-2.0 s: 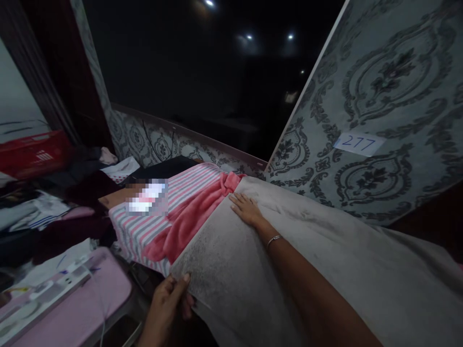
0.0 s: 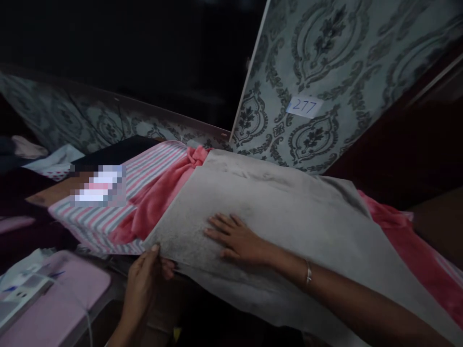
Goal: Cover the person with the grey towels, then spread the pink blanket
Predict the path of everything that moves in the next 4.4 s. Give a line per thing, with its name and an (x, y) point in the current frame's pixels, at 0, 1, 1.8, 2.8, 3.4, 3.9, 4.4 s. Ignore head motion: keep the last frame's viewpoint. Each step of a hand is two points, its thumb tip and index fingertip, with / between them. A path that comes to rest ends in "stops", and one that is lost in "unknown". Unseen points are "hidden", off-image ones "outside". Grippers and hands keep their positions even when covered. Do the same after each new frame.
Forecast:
small grey towel: (282, 236) (260, 232) (260, 225) (245, 225) (251, 221) (242, 220) (240, 218)
left hand: (166, 245)/(167, 261) (200, 252)/(201, 281) (269, 263)/(272, 303) (262, 264)/(266, 306) (309, 272)/(313, 309) (298, 275)/(301, 313) unknown
right hand: (213, 259)/(202, 232) (236, 186)/(233, 177) (268, 264)/(254, 239) (266, 192)/(264, 182) (307, 272)/(289, 245) (291, 208)/(284, 197) (294, 198)/(292, 188)

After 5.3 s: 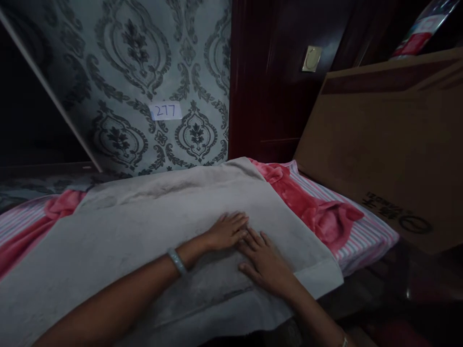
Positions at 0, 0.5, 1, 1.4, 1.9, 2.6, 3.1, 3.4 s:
left hand: (248, 232)/(249, 219) (234, 195)/(235, 188) (248, 201)/(245, 191) (262, 216)/(264, 204) (252, 190)/(248, 182) (278, 197)/(274, 186) (268, 186)/(265, 180) (251, 197)/(249, 187)
right hand: (238, 267)/(231, 242) (242, 269)/(231, 243) (266, 245)/(257, 236) (275, 248)/(270, 232) (275, 249)/(270, 231) (287, 243)/(283, 227) stops

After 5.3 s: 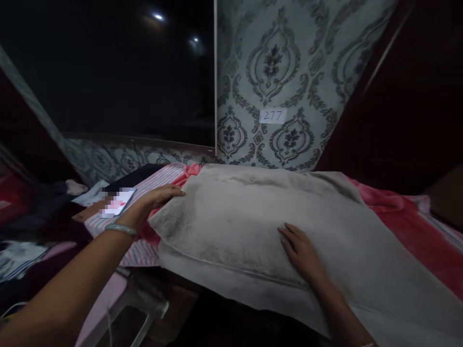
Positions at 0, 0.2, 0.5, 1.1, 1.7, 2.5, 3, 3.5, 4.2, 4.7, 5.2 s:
small grey towel: (264, 229) (277, 230) (282, 233) (278, 231) (279, 233) (283, 231) (287, 229) (287, 226) (288, 225) (288, 230) (284, 230)
left hand: (185, 193)/(184, 197) (230, 187)/(223, 188) (276, 222)/(274, 223) (237, 214)/(239, 213) (232, 214)/(231, 209) (235, 217)/(233, 211) (236, 220)/(236, 212) (235, 220)/(237, 213) (234, 218)/(235, 209) (264, 257)/(268, 236) (274, 231)/(279, 221)
right hand: (282, 239)/(276, 231) (282, 238)/(276, 229) (283, 237)/(277, 227) (272, 227)/(273, 205) (281, 208)/(276, 211) (299, 211)/(292, 207) (299, 219)/(296, 208) unknown

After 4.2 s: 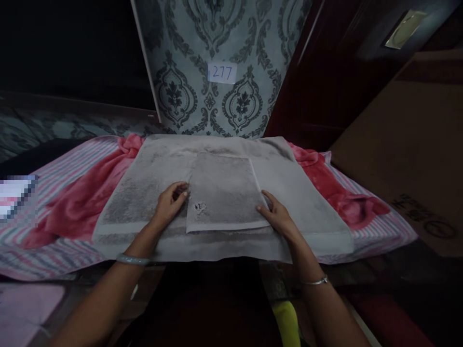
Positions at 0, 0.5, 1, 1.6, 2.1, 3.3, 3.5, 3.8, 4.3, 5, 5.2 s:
left hand: (186, 193)/(187, 184) (218, 222)/(221, 202) (226, 197)/(231, 187) (244, 176)/(247, 167) (242, 175)/(246, 167) (208, 166)/(213, 162) (216, 163)/(221, 161) (236, 164)/(240, 162) (236, 165)/(241, 163) (195, 167)/(193, 162) (201, 181)/(197, 178)
right hand: (257, 207)/(260, 191) (264, 212)/(259, 203) (227, 220)/(222, 201) (228, 221)/(223, 200) (229, 220)/(223, 202) (215, 240)/(201, 218) (227, 209)/(217, 194) (231, 183)/(226, 172) (235, 221)/(225, 201) (253, 199)/(249, 189) (242, 209)/(237, 195)

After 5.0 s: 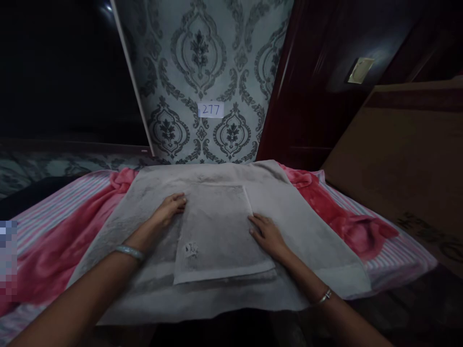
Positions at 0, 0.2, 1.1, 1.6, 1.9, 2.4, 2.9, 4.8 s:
small grey towel: (231, 229) (229, 228) (228, 221) (210, 226) (209, 233) (214, 230) (214, 230) (209, 228)
left hand: (189, 198)/(187, 193) (194, 215)/(191, 211) (204, 195)/(203, 191) unknown
right hand: (251, 229)/(247, 217) (239, 244)/(234, 228) (230, 264)/(212, 231) (167, 268)/(155, 239) (168, 286)/(163, 261) (281, 218)/(281, 208) (282, 220)/(281, 213) (231, 197)/(222, 184)

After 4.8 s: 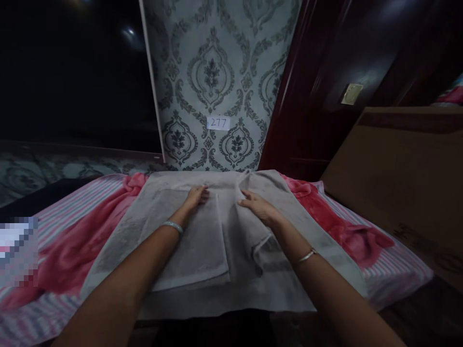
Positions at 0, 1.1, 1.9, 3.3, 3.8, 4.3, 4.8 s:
small grey towel: (216, 231) (199, 237) (195, 238) stops
left hand: (209, 184)/(211, 190) (192, 205)/(192, 203) (201, 206)/(203, 197) (190, 208)/(192, 200) (188, 194)/(188, 193) (190, 195)/(192, 188) (203, 221)/(201, 205)
right hand: (238, 202)/(229, 190) (219, 236)/(215, 225) (193, 255)/(190, 236) (177, 298)/(175, 261) (173, 280)/(170, 257) (201, 233)/(197, 221) (211, 214)/(209, 205)

